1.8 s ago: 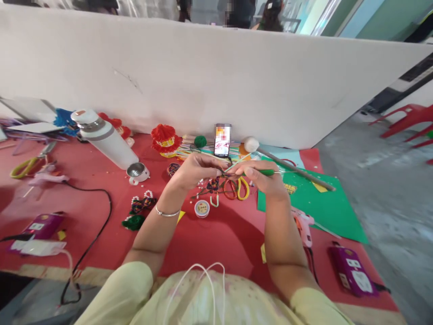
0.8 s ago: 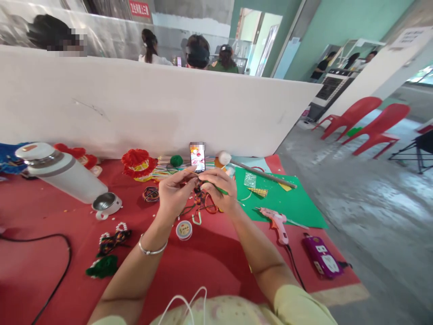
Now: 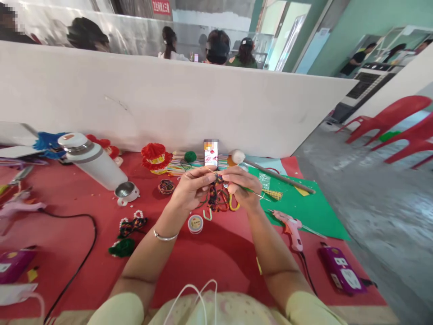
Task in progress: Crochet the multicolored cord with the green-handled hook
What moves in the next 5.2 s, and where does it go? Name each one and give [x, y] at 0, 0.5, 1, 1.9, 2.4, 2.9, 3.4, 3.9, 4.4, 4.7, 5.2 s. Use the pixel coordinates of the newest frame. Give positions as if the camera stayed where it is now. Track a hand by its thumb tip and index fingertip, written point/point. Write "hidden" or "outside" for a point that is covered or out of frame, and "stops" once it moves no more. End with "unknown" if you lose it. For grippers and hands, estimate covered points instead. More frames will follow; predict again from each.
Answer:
multicolored crocheted cord: [216, 190] [211, 191] [210, 191] [212, 193] [212, 194] [208, 193] [207, 194] [210, 191] [213, 192] [209, 192] [203, 194]
left hand: [216, 177]/[213, 169] [215, 177]/[213, 171] [214, 179]/[212, 174] [212, 185]/[213, 179] [218, 187]/[218, 170] [213, 180]/[213, 165] [211, 180]/[212, 167] [215, 179]/[213, 164] [214, 175]/[213, 166] [210, 178]/[212, 166] [205, 181]/[209, 170]
right hand: [226, 192]/[222, 178] [231, 193]/[223, 181] [231, 192]/[223, 183] [240, 192]/[228, 190] [234, 190]/[223, 187] [228, 195]/[220, 185] [231, 193]/[221, 185] [230, 188]/[219, 181] [220, 193]/[217, 178] [231, 192]/[225, 179] [230, 198]/[224, 186]

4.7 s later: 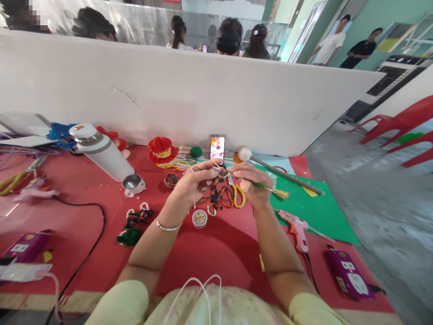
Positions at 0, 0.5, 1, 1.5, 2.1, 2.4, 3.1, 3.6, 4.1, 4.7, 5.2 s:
multicolored crocheted cord: [216, 188] [210, 190] [219, 186] [220, 185] [216, 184] [216, 184] [214, 182] [215, 182] [218, 182] [225, 198] [220, 182]
left hand: [218, 174]/[220, 162] [213, 177]/[218, 166] [226, 175]/[223, 163] [224, 174]/[223, 164] [220, 171]/[220, 165] [220, 173]/[220, 164] [213, 170]/[218, 162] [216, 171]/[219, 163] [218, 176]/[221, 166] [223, 181]/[223, 177] [221, 172]/[222, 158]
right hand: [240, 189]/[234, 175] [239, 195]/[233, 183] [229, 183]/[228, 172] [238, 177]/[231, 170] [243, 173]/[232, 170] [239, 176]/[231, 175] [231, 179]/[226, 176] [232, 178]/[227, 174] [219, 192]/[221, 182] [246, 174]/[233, 176] [236, 175]/[231, 171]

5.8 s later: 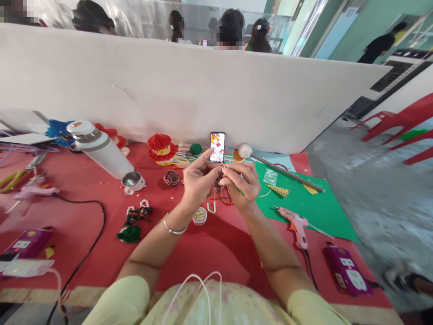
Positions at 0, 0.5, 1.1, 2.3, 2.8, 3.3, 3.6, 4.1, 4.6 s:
green-handled crochet hook: [238, 186] [249, 173] [252, 177] [257, 182] [243, 184] [247, 177] [242, 177] stops
multicolored crocheted cord: [219, 181] [218, 181] [217, 182] [214, 192] [218, 187] [216, 181] [217, 180] [223, 185] [222, 183]
left hand: [222, 166]/[214, 146] [223, 167]/[218, 149] [219, 170]/[218, 154] [220, 183]/[228, 163] [230, 181]/[227, 160] [221, 169]/[219, 156] stops
right hand: [220, 181]/[222, 171] [244, 172]/[233, 168] [240, 180]/[233, 172] [242, 192]/[236, 183] [226, 186]/[222, 173] [232, 173]/[226, 169] [227, 174]/[223, 168] [226, 171]/[223, 164] [228, 172]/[226, 165]

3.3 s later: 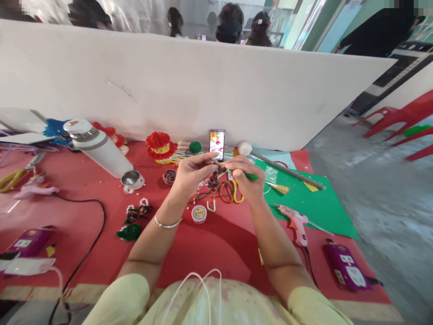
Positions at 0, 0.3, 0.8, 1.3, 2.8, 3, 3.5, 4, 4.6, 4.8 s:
green-handled crochet hook: [246, 175] [241, 175] [240, 174] [241, 174] [231, 188] [234, 189] [249, 177] [241, 176] [249, 171] [249, 172]
multicolored crocheted cord: [215, 179] [216, 178] [222, 183] [221, 181] [209, 177] [215, 177] [216, 178] [219, 186] [223, 185] [222, 174]
left hand: [219, 167]/[218, 154] [219, 163]/[217, 154] [217, 166]/[217, 153] [220, 164]/[218, 152] [214, 161]/[212, 151] [216, 165]/[215, 155] [218, 172]/[218, 164] [221, 171]/[222, 162] [224, 177]/[221, 153] [226, 183]/[223, 153]
right hand: [231, 171]/[225, 167] [226, 172]/[222, 166] [225, 169]/[222, 161] [227, 169]/[225, 163] [218, 179]/[214, 172] [220, 178]/[217, 174] [231, 177]/[226, 176] [225, 176]/[222, 169] [235, 169]/[231, 168] [233, 170]/[229, 168]

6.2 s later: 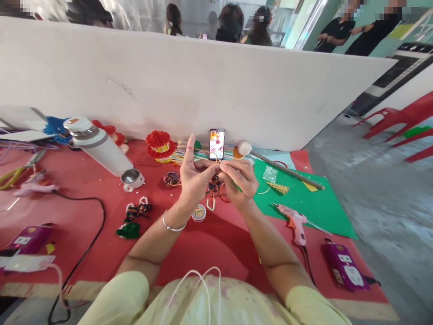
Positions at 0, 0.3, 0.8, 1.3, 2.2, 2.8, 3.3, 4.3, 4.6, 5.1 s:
green-handled crochet hook: [234, 181] [239, 172] [253, 169] [277, 166] [254, 176] [258, 172] [259, 171] [261, 166] [260, 163] [224, 167]
multicolored crocheted cord: [216, 181] [221, 179] [225, 169] [243, 173] [225, 198] [234, 185] [233, 182] [236, 180] [236, 179] [222, 190]
left hand: [220, 160]/[192, 134] [222, 162]/[196, 131] [206, 153]/[204, 137] [178, 164]/[175, 158] [216, 187]/[217, 150] [185, 151]/[193, 133] [209, 181]/[221, 173] [192, 160]/[189, 131] [181, 177]/[202, 185] [247, 247]/[247, 237]
right hand: [221, 175]/[219, 168] [226, 166]/[222, 161] [239, 161]/[234, 157] [265, 158]/[257, 158] [237, 174]/[232, 174] [245, 166]/[239, 167] [245, 166]/[241, 167] [246, 160]/[242, 163] [245, 157]/[240, 160] [211, 179]/[212, 179]

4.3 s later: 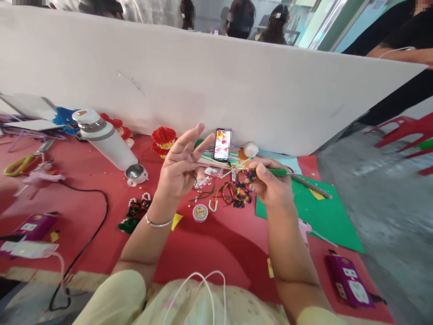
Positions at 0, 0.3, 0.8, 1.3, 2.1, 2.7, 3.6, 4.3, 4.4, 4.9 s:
green-handled crochet hook: [271, 172] [270, 169] [230, 169] [242, 170] [254, 172] [252, 175] [253, 175] [247, 180] [248, 178] [259, 172]
multicolored crocheted cord: [243, 185] [243, 184] [226, 193] [230, 192] [227, 182] [224, 181] [225, 177] [216, 184] [217, 182] [224, 177]
left hand: [198, 160]/[197, 131] [187, 179]/[208, 189] [248, 253]/[248, 242] [245, 238]/[240, 238] [216, 157]/[222, 153] [225, 173]/[212, 170] unknown
right hand: [256, 165]/[251, 167] [254, 161]/[248, 164] [216, 181]/[217, 181] [225, 177]/[226, 178] [234, 167]/[232, 170] [235, 169]/[232, 168] [237, 167]/[233, 167] [230, 172]/[227, 168] [233, 170]/[229, 166] [245, 164]/[239, 164]

